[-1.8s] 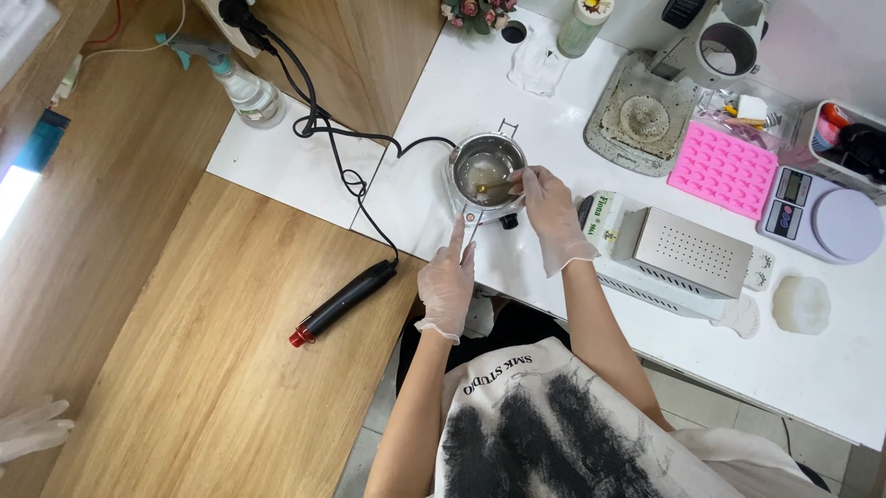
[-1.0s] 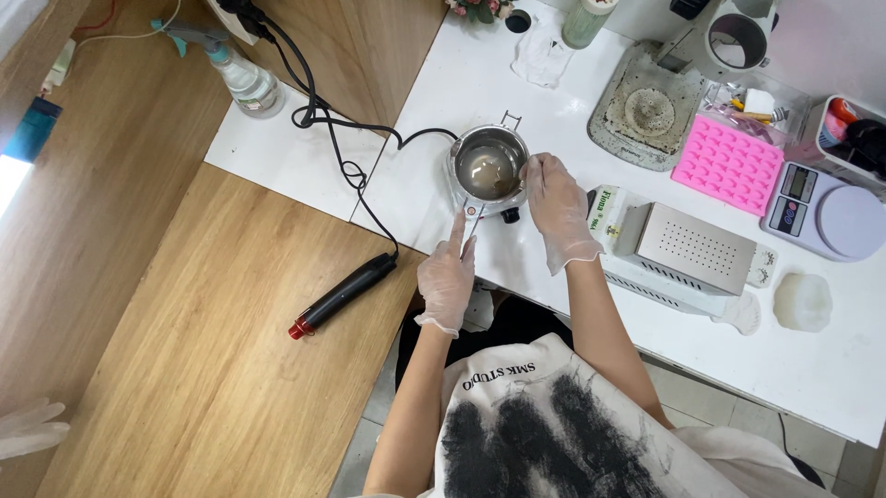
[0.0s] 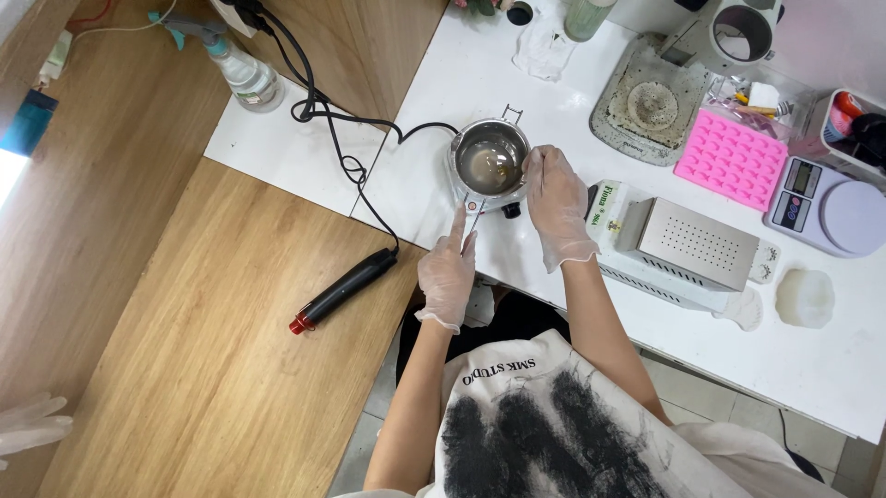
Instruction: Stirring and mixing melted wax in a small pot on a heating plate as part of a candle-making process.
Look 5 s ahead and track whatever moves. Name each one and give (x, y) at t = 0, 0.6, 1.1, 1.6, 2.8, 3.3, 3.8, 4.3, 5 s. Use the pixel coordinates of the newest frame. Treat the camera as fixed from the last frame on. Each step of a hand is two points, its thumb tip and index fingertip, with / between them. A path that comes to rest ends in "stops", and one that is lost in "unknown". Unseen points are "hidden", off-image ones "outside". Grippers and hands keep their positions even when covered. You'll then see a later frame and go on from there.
right hand: (536, 153)/(534, 164) (537, 157)/(535, 166) (528, 150)/(529, 158) (539, 145)/(530, 156) (523, 130)/(526, 142) (533, 128)/(532, 149) (541, 124)/(535, 146) (544, 117)/(540, 140) (538, 116)/(536, 139)

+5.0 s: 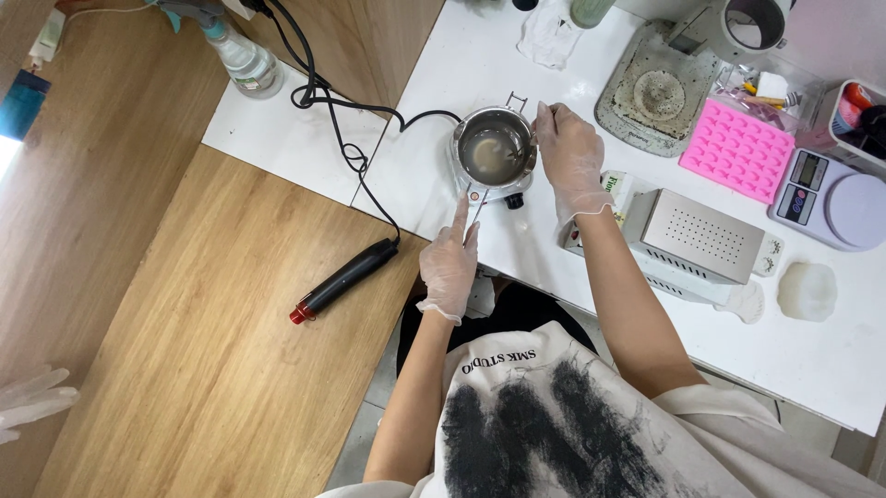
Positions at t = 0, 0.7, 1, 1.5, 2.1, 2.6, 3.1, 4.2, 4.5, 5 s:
small gold stirring spoon: (523, 147) (517, 148) (518, 152) (520, 148) (520, 154) (518, 153) (514, 154) (509, 157) stops
right hand: (542, 106)/(540, 129) (527, 116)/(530, 132) (525, 117)/(529, 132) (530, 118)/(533, 133) (527, 122)/(533, 132) (523, 126)/(530, 139) (521, 131)/(527, 143) (521, 128)/(522, 148) (517, 128)/(519, 147) (508, 129)/(516, 141)

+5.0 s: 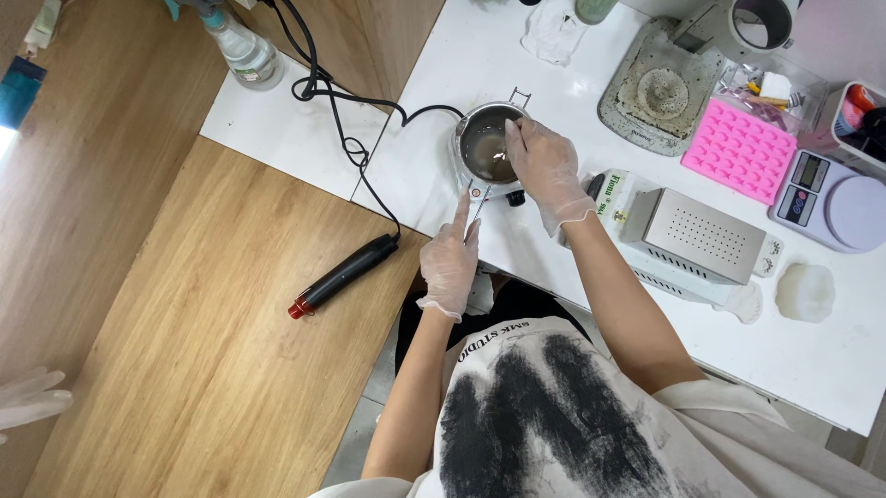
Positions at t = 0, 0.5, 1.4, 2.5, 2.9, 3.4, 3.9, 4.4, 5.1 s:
right hand: (510, 125)/(517, 137) (516, 122)/(520, 139) (511, 129)/(519, 139) (541, 121)/(535, 141) (537, 125)/(526, 140) (543, 124)/(529, 141) (545, 123)/(533, 144) (521, 130)/(512, 143) (539, 119)/(531, 141)

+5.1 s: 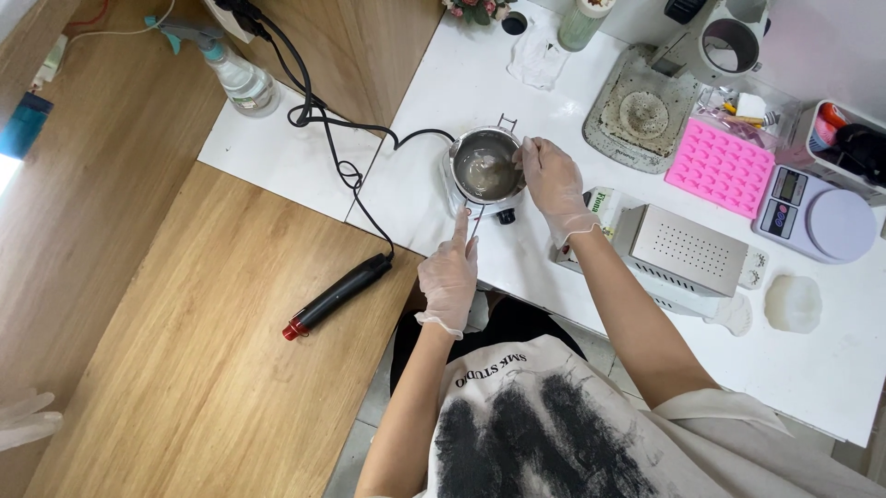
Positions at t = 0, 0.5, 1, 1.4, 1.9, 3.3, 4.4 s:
right hand: (528, 139)/(521, 160) (515, 149)/(511, 174) (520, 148)/(510, 166) (530, 145)/(520, 162) (519, 210)/(516, 215) (496, 226)/(503, 233) (517, 234)/(505, 257)

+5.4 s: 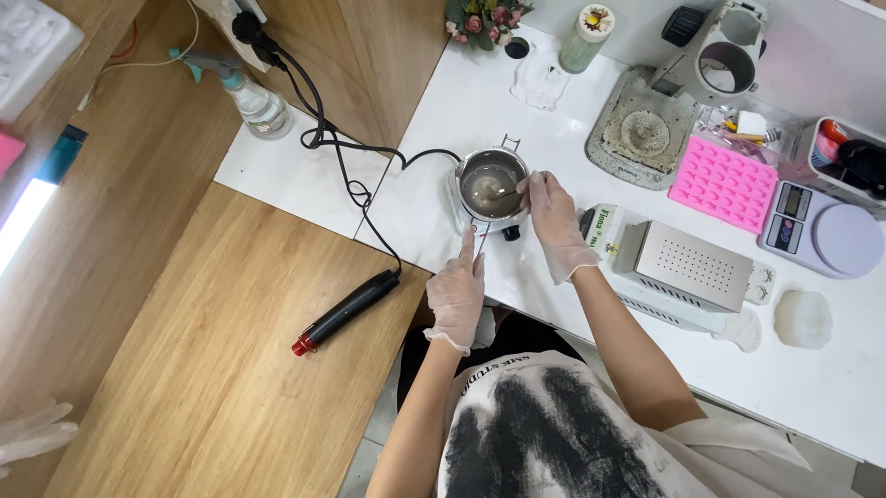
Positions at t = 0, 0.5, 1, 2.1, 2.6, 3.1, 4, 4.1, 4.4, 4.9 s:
right hand: (535, 176)/(522, 191) (543, 165)/(525, 175) (545, 160)/(529, 173) (549, 160)/(537, 174) (541, 167)/(525, 178) (519, 174)/(508, 180) (537, 182)/(520, 192) (547, 178)/(531, 188) (536, 185)/(522, 184) (529, 176)/(512, 190)

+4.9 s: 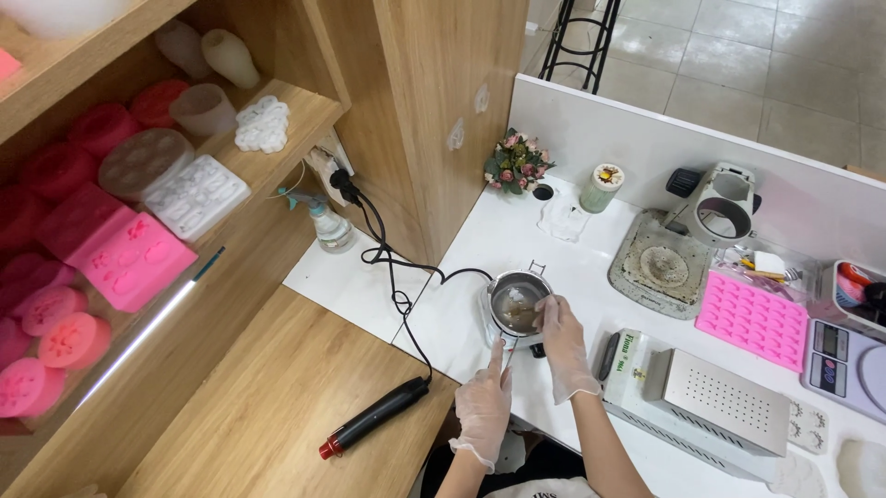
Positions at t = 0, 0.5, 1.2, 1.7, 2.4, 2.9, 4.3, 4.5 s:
right hand: (551, 299)/(537, 310) (547, 303)/(532, 310) (556, 299)/(542, 306) (570, 301)/(554, 310) (560, 307)/(544, 316) (564, 309)/(547, 318) (541, 297)/(529, 308) (545, 297)/(534, 304)

